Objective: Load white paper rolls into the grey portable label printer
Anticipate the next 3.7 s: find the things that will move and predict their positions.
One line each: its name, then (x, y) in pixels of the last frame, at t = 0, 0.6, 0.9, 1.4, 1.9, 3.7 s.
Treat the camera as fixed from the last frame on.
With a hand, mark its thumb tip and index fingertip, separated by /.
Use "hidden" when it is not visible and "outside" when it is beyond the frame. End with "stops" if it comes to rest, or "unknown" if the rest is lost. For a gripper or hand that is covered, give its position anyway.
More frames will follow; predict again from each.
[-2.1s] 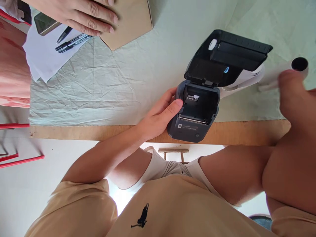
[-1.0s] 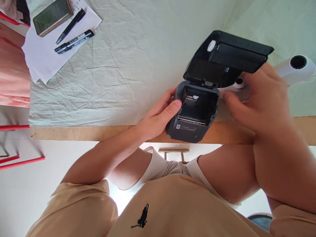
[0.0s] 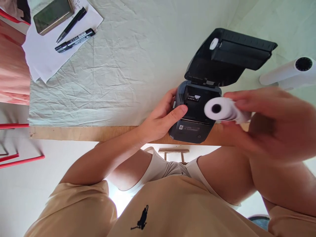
thick white paper roll with small core: (223, 109) (196, 106) (195, 109) (199, 114) hidden (237, 83)
left hand: (189, 107)/(191, 92) (189, 111)/(192, 93) (192, 129)/(191, 93) (182, 146)/(180, 79) (181, 141)/(179, 78) (192, 106)/(189, 95)
right hand: (215, 114)/(219, 105) (204, 105)/(198, 116) (188, 122)/(191, 131) (207, 106)/(222, 57) (199, 115)/(202, 89) (231, 95)/(223, 94)

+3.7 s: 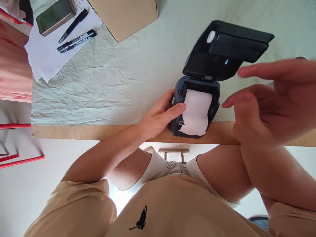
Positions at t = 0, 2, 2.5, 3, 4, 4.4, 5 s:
thin white paper roll with wide core: (282, 71) (282, 71) (268, 71) (209, 107) (192, 109) (197, 115) hidden
left hand: (190, 104)/(188, 94) (183, 109)/(189, 96) (184, 107)/(189, 96) (185, 107)/(188, 95) (190, 124)/(190, 97) (189, 138)/(179, 77) (185, 141)/(179, 77)

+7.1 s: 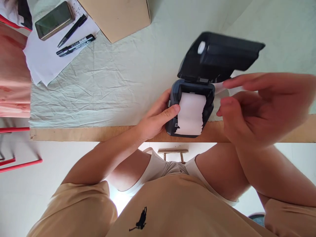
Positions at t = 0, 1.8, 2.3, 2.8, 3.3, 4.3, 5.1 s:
thick white paper roll with small core: (225, 88) (225, 88) (226, 84) (224, 90) (206, 103) (193, 112) hidden
left hand: (177, 106)/(187, 91) (180, 104)/(188, 91) (182, 104)/(187, 91) (181, 106)/(187, 92) (182, 106)/(188, 91) (187, 134)/(180, 79) (183, 132)/(181, 85)

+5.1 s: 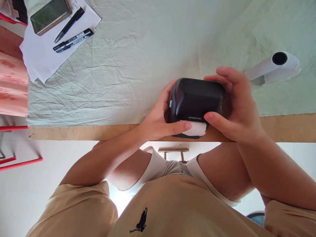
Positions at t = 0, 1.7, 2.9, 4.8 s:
thick white paper roll with small core: hidden (196, 104) (270, 88) hidden
thin white paper roll with wide core: (271, 67) (271, 67) (271, 67) (204, 100)
left hand: (186, 132)/(184, 81) (180, 106)/(187, 94) (185, 98)/(189, 87) (188, 102)/(192, 87)

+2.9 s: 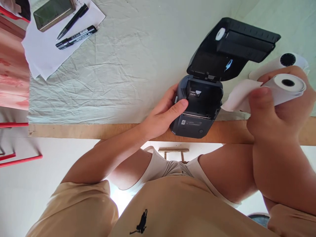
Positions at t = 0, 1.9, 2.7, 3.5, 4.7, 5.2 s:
thick white paper roll with small core: (279, 89) hidden hidden (237, 88) stops
thin white paper roll with wide core: (279, 65) (210, 100) (199, 102) (201, 113) hidden hidden
left hand: (191, 98)/(193, 87) (194, 102)/(196, 87) (192, 105)/(196, 91) (198, 135)/(185, 76) (180, 87)/(196, 91) (185, 92)/(196, 92)
right hand: (249, 90)/(245, 91) (207, 104)/(201, 101) (208, 97)/(202, 105) (242, 97)/(282, 31) (193, 114)/(208, 82) (209, 123)/(222, 93)

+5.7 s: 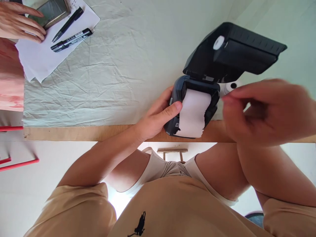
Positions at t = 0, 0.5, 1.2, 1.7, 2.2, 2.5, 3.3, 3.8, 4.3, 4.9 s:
thick white paper roll with small core: (228, 88) (228, 88) (228, 88) (228, 88) (229, 90) (225, 94) (272, 80) (199, 98) (194, 101) (190, 109)
thin white paper roll with wide core: (195, 107) (194, 107) (232, 87) (260, 72) stops
left hand: (186, 104)/(191, 91) (187, 103)/(190, 91) (182, 100)/(188, 86) (181, 102)/(188, 88) (183, 101)/(188, 87) (182, 101)/(188, 87) (182, 101)/(187, 86) (183, 104)/(189, 85) (185, 104)/(190, 88) (184, 114)/(185, 87)
right hand: (212, 98)/(203, 99) (197, 106)/(192, 100) unknown

